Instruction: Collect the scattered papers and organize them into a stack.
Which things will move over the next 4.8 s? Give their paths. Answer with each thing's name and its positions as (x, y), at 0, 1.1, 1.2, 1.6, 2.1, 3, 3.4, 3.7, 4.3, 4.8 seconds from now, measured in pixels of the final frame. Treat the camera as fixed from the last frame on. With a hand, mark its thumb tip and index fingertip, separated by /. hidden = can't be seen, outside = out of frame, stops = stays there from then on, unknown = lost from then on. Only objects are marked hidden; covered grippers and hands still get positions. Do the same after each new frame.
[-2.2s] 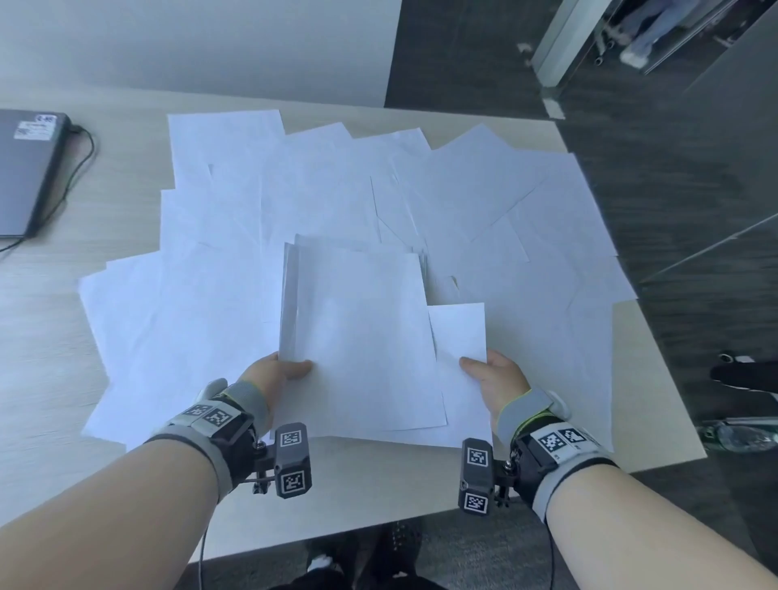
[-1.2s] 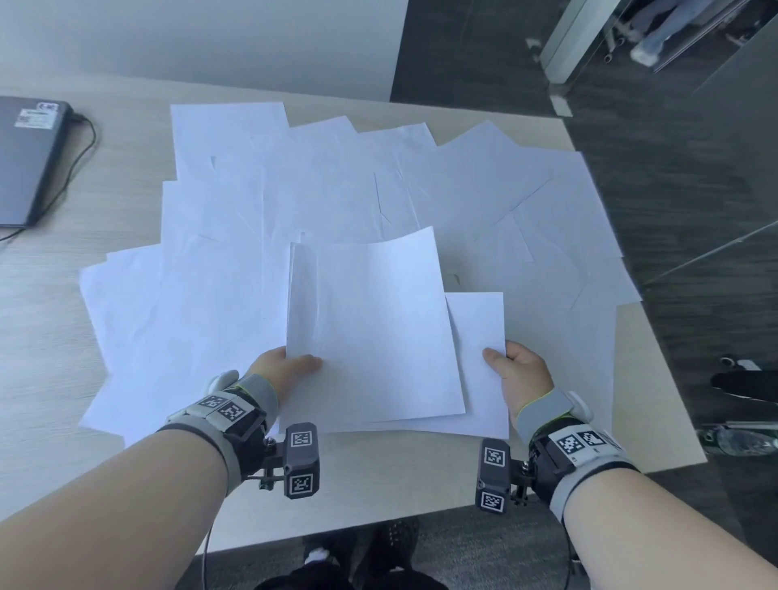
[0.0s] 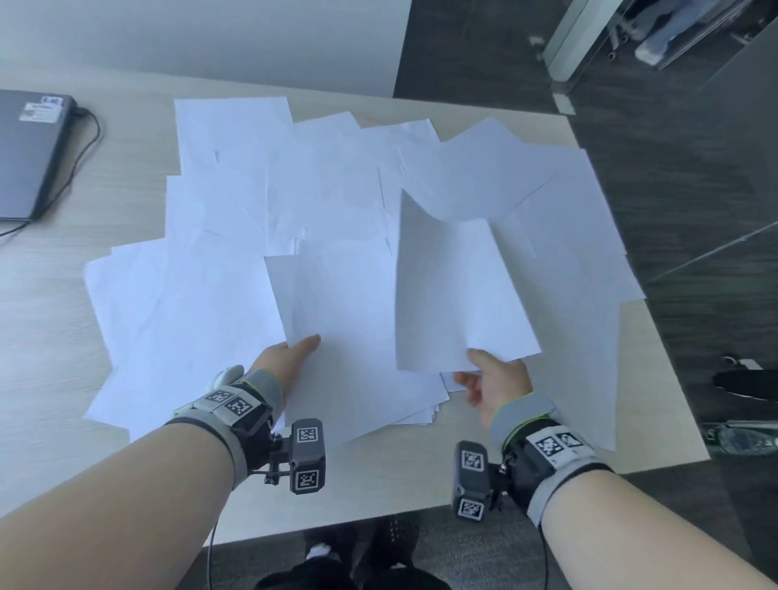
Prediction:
thick stack of white papers: (350, 341) (396, 247) (394, 253) (405, 289) (418, 280) (542, 263) (530, 257) (532, 256) (518, 258) (525, 257)
pair of white paper sheets: (571, 217) (571, 217) (571, 217) (571, 217) (571, 217) (571, 217) (571, 217) (568, 206) (576, 197) (675, 211)
left hand: (324, 331)/(316, 350) (327, 317)/(329, 298) (330, 314)/(327, 294) (332, 303)/(336, 284) (344, 322)/(351, 305) (514, 300)/(499, 304) (513, 284)/(500, 287) (515, 275)/(498, 280) (494, 281)/(485, 281) (499, 280)/(494, 280)
right hand: (467, 356)/(472, 359) (454, 294)/(464, 301) (455, 294)/(472, 305) (436, 313)/(437, 297) (438, 328)/(442, 327) (592, 283)/(590, 293) (636, 260)/(627, 257) (608, 246)/(609, 266) (631, 250)/(627, 256) (702, 268)/(698, 267)

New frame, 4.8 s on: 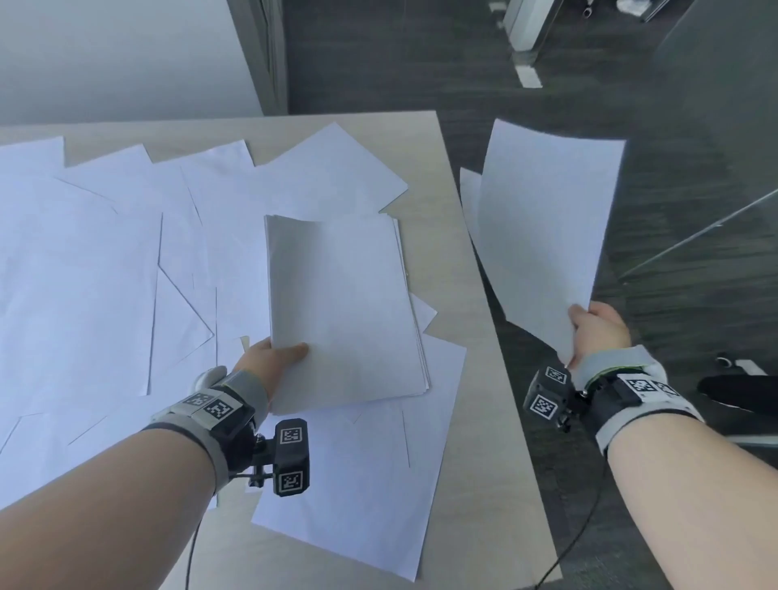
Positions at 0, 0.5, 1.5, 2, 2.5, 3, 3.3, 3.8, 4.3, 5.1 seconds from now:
thick stack of white papers: (344, 311) (347, 323) (326, 319) (325, 277) (277, 304) (275, 291) (277, 258) (205, 307) (160, 322) (135, 312)
pair of white paper sheets: (547, 231) (383, 263) hidden hidden hidden hidden hidden hidden hidden hidden
white paper sheet: hidden hidden hidden hidden hidden hidden hidden (277, 288) (277, 288) (238, 271)
left hand: (306, 346)/(301, 345) (297, 311)/(292, 337) (291, 344)/(286, 341) (250, 334)/(262, 330) (223, 329)/(213, 293) (203, 329)/(208, 284) (196, 322)/(201, 289) (148, 342)/(161, 348) (108, 357)/(109, 357) (85, 345)/(88, 345)
right hand: (571, 308)/(567, 306) (454, 316)/(447, 319) (423, 379)/(430, 399) (383, 304)/(389, 281) (329, 322)/(326, 282) (307, 340)/(324, 312) (321, 324)/(327, 318) (303, 316)/(315, 351) (362, 289)/(379, 272) (331, 275)/(342, 278)

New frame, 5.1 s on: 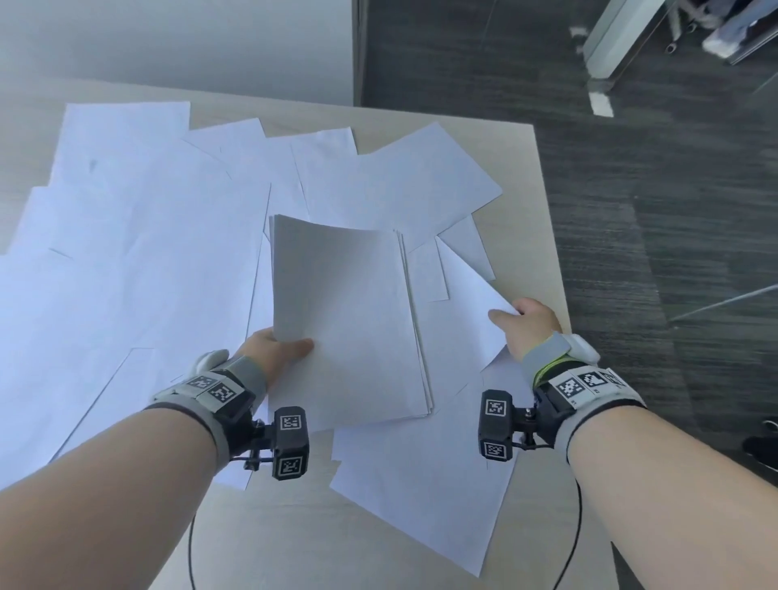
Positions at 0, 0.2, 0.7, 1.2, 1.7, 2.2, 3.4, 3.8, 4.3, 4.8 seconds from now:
thick stack of white papers: (346, 322) (343, 323) (341, 324) (342, 328) (347, 328) (350, 328) (368, 340) (378, 370) (405, 412) (508, 485)
white paper sheet: (462, 314) (470, 329) (524, 303) (342, 326) hidden hidden hidden hidden hidden hidden
few white paper sheets: (419, 456) (419, 456) (419, 456) (419, 456) (419, 456) (397, 454) (394, 448) (427, 477) (430, 507) (509, 569)
left hand: (316, 343)/(308, 342) (311, 341)/(305, 340) (310, 339)/(302, 341) (315, 329)/(303, 343) (316, 340)/(309, 344) (320, 338)/(313, 342) (338, 345)/(327, 350) (348, 370)/(341, 372) (378, 398)/(369, 401) (485, 468)/(465, 455)
right hand: (497, 318)/(511, 324) (536, 335)/(530, 338) (584, 367)/(576, 359) (411, 378)/(418, 387) (478, 328)/(480, 321) (460, 323)/(457, 323) (452, 377)/(458, 383) (473, 449)/(480, 462) (478, 523)/(466, 577) (553, 577)/(547, 574)

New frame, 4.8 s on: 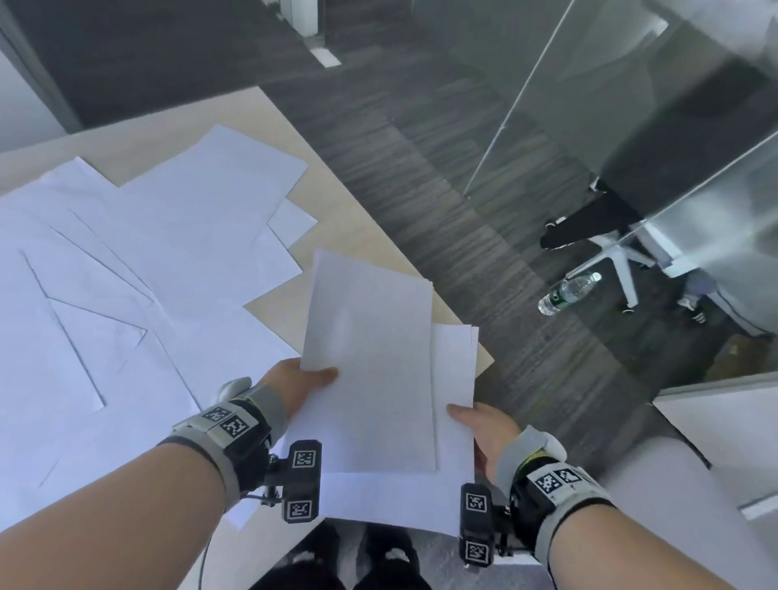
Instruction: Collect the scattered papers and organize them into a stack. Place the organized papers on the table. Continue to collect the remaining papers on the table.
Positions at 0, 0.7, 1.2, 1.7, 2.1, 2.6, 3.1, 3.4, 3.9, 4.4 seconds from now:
thick stack of white papers: (368, 369) (353, 385) (388, 398) (454, 277) (468, 321) (497, 329) (485, 339) (490, 347) (505, 352) (505, 352)
few white paper sheets: (444, 438) (477, 376) hidden hidden hidden hidden hidden hidden hidden hidden
left hand: (340, 370)/(329, 375) (308, 389)/(301, 386) (336, 398)/(333, 396) (375, 319)/(366, 302) (391, 332)/(387, 302) (434, 351)/(419, 329) (424, 359)/(430, 361) (407, 372)/(413, 376) (331, 395)/(314, 373) (320, 353)/(285, 317)
right hand: (447, 409)/(445, 412) (516, 383)/(509, 376) (424, 386)/(422, 382) (467, 305)/(464, 292) (457, 333)/(458, 299) (480, 349)/(478, 329) (493, 326)/(489, 320) (514, 332)/(528, 329) (452, 318)/(447, 311) (405, 319)/(401, 312)

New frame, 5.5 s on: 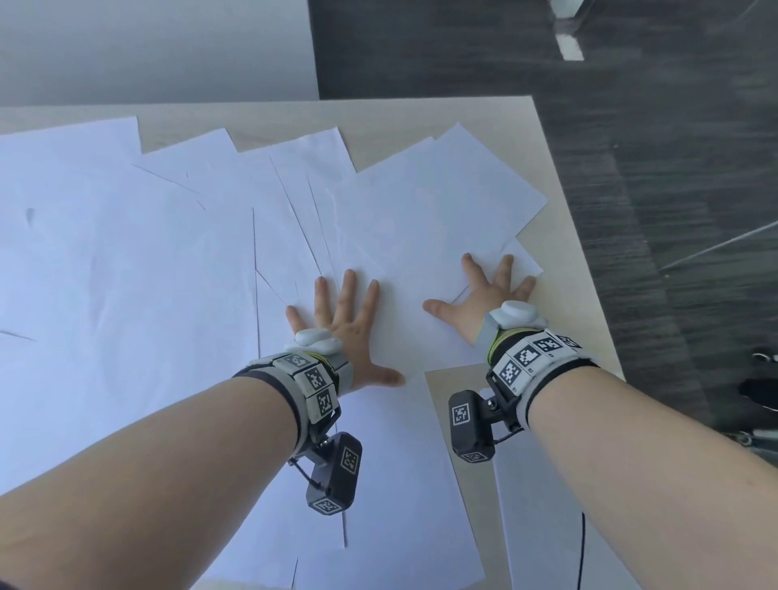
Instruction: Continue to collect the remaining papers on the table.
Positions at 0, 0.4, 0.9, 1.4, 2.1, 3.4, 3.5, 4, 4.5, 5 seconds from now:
thin bunch of white papers: (435, 217) (396, 223) (340, 231) (315, 240) (281, 254) (257, 308) (261, 316) (262, 327) stops
left hand: (405, 384)/(373, 283) (371, 386)/(339, 289) (322, 395)/(296, 295) (301, 392)/(277, 298) (271, 403)/(251, 308) (242, 382)/(232, 326) (238, 386)/(222, 327) (222, 386)/(200, 344) (214, 365)/(205, 374) (211, 365)/(210, 366)
right hand: (424, 304)/(466, 258) (395, 309)/(434, 266) (353, 312)/(393, 272) (338, 308)/(372, 278) (292, 325)/(331, 272) (295, 345)/(316, 317) (289, 357)/(315, 319) (287, 355)/(307, 331) (277, 352)/(303, 330) (277, 353)/(302, 323)

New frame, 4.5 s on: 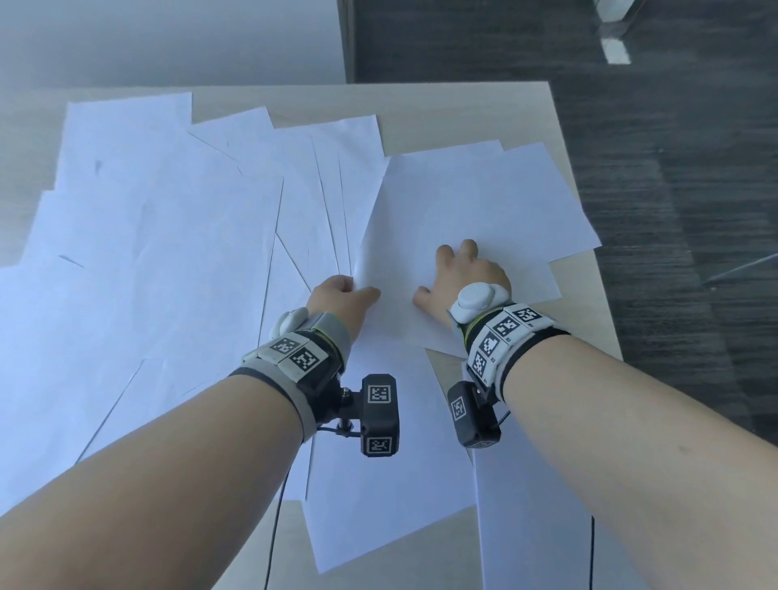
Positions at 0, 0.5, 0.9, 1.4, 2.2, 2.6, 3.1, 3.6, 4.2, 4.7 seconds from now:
thin bunch of white papers: (462, 234) (462, 233) (460, 234) (461, 234) (443, 255) (425, 266) (421, 251) (446, 251) (508, 296) (518, 277)
left hand: (373, 290)/(362, 300) (370, 290)/(366, 293) (369, 290)/(366, 290) (369, 290)/(368, 292) (359, 296)/(368, 293) (380, 284)/(372, 294) (377, 295)/(380, 294) (392, 297)/(390, 292) (449, 326)/(448, 324) (451, 342)/(446, 323)
right hand: (429, 286)/(452, 268) (428, 287)/(448, 262) (426, 288)/(447, 258) (430, 288)/(448, 255) (491, 268)/(465, 253) (512, 305)/(469, 293) (508, 271)/(562, 253) (566, 299)/(562, 293) (564, 359)/(559, 342) (562, 404)/(555, 393)

